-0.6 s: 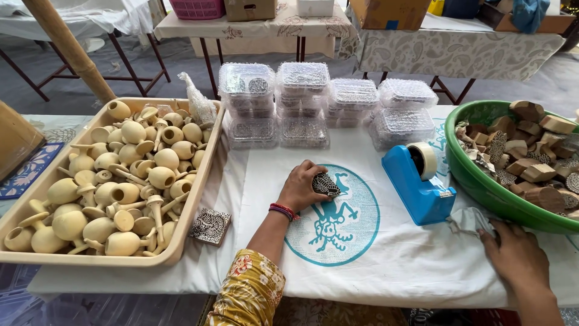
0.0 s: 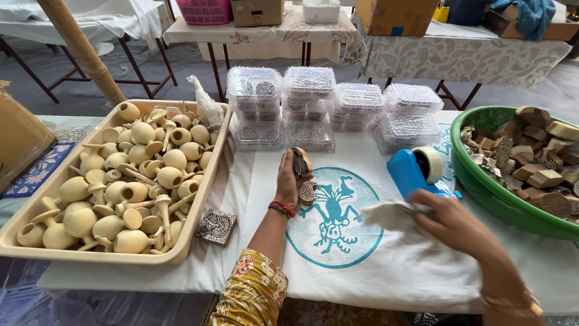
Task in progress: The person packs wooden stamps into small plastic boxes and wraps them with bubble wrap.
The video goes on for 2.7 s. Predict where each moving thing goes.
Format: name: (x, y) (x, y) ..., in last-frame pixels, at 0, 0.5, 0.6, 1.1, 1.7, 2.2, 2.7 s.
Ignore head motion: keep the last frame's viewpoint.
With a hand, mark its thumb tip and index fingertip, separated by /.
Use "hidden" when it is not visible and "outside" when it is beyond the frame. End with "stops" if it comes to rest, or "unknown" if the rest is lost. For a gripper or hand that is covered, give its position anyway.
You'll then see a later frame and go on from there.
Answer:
dark carved wooden stamp: (301, 163) (297, 163) (299, 165) (311, 168) (319, 178) (322, 180) (317, 171)
small grey-white wiping cloth: (389, 215) (330, 184) (334, 185) (340, 170) (324, 167) (326, 166) (318, 183)
left hand: (292, 153)/(300, 152) (286, 147)/(299, 149) (280, 146)/(303, 147) (287, 148)/(316, 146) (300, 155)/(324, 161) (305, 160)/(329, 165) (296, 160)/(322, 163)
right hand: (413, 214)/(409, 206) (330, 183)/(328, 176) (335, 182)/(330, 176) (341, 179)/(339, 173) (323, 179)/(319, 171) (323, 178)/(321, 166) (314, 191)/(312, 181)

